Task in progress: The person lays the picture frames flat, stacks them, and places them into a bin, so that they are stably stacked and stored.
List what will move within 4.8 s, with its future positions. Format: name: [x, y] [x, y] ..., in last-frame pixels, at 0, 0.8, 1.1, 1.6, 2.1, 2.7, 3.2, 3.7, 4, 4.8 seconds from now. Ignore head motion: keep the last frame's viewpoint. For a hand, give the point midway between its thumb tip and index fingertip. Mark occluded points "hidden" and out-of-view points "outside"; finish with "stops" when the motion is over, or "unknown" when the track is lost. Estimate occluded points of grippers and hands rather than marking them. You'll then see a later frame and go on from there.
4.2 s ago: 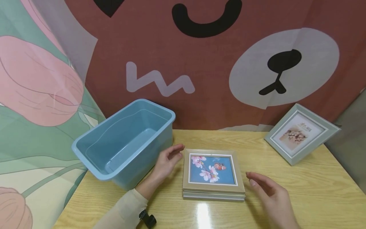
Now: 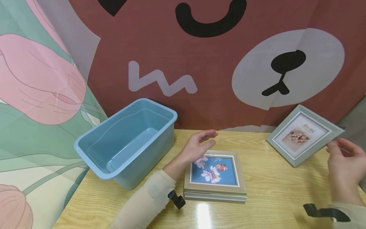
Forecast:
pale green picture frame: [301, 135] [302, 135] [302, 135] [302, 136] [302, 132] [296, 129] [290, 127] [284, 125] [277, 125] [262, 126]
right hand: [338, 143] [333, 140] [333, 141] [333, 141] [335, 137] [331, 130] [327, 126] [321, 123] [314, 122] [296, 120]

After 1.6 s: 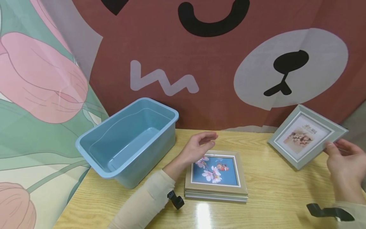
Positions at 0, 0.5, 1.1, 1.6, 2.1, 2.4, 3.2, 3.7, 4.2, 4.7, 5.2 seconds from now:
pale green picture frame: [304, 137] [304, 132] [298, 130] [292, 127] [286, 126] [279, 125] [264, 126] [254, 128] [245, 130] [237, 133] [233, 136]
left hand: [218, 139] [217, 139] [216, 138] [215, 138] [215, 139] [214, 139] [215, 139] [215, 140] [213, 141] [211, 141] [209, 143]
right hand: [336, 141] [338, 138] [333, 131] [330, 127] [323, 123] [316, 122] [298, 121] [287, 121] [277, 122] [269, 123] [264, 125]

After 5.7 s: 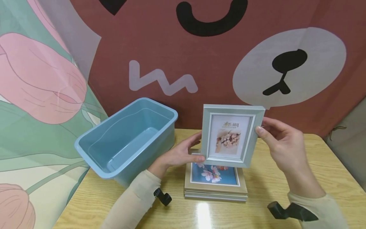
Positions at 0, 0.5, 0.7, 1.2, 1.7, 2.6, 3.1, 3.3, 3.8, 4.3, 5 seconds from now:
pale green picture frame: [230, 136] [232, 135] [232, 135] [232, 134] [232, 134] [230, 133] [227, 134] [227, 135] [226, 137] [225, 139] [222, 142]
left hand: [207, 143] [207, 144] [207, 146] [205, 151] [204, 158] [198, 150] [191, 148] [190, 147] [189, 147] [188, 146] [184, 141]
right hand: [260, 124] [261, 123] [261, 123] [261, 123] [261, 123] [263, 122] [264, 126] [265, 128] [268, 131] [270, 136] [268, 146]

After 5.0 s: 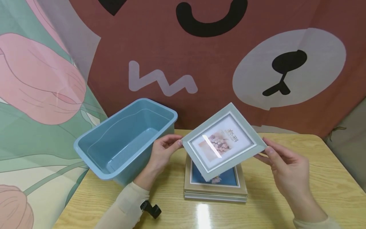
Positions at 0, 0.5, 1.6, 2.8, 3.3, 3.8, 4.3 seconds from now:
pale green picture frame: [221, 141] [219, 145] [218, 151] [215, 161] [215, 165] [214, 166] [214, 168]
left hand: [183, 141] [183, 139] [185, 141] [187, 147] [188, 150] stops
right hand: [267, 144] [266, 153] [260, 167] [252, 181] [250, 185] [249, 188] [250, 189]

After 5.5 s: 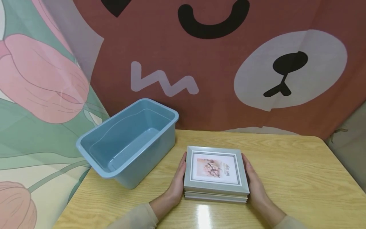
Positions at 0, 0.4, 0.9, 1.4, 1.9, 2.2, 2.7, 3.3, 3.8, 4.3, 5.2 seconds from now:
pale green picture frame: [216, 169] [215, 169] [215, 169] [214, 167] [213, 165] [213, 164] [213, 161] [212, 155] [209, 150] [206, 141] [197, 124]
stack of frames with blue floral picture: [216, 197] [216, 197] [215, 196] [213, 196] [211, 194] [211, 193] [212, 192] [212, 185] [208, 183] [202, 175] [202, 162]
left hand: [186, 156] [187, 156] [188, 157] [187, 155] [185, 153] [185, 151] [184, 147] [181, 141] [178, 137] [172, 128] [161, 113]
right hand: [247, 157] [245, 159] [244, 160] [245, 160] [244, 157] [245, 155] [247, 150] [247, 142] [244, 136] [240, 125] [232, 106]

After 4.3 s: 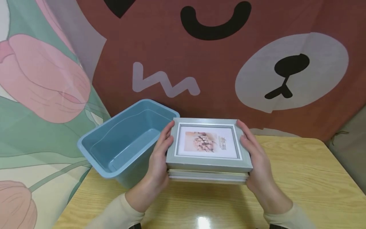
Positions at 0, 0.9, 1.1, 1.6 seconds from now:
pale green picture frame: [207, 142] [199, 125] [194, 121] [178, 113]
stack of frames with blue floral picture: [207, 176] [201, 161] [197, 158] [182, 147]
left hand: [174, 128] [162, 114] [157, 111] [141, 105]
right hand: [242, 127] [234, 107] [227, 103] [209, 95]

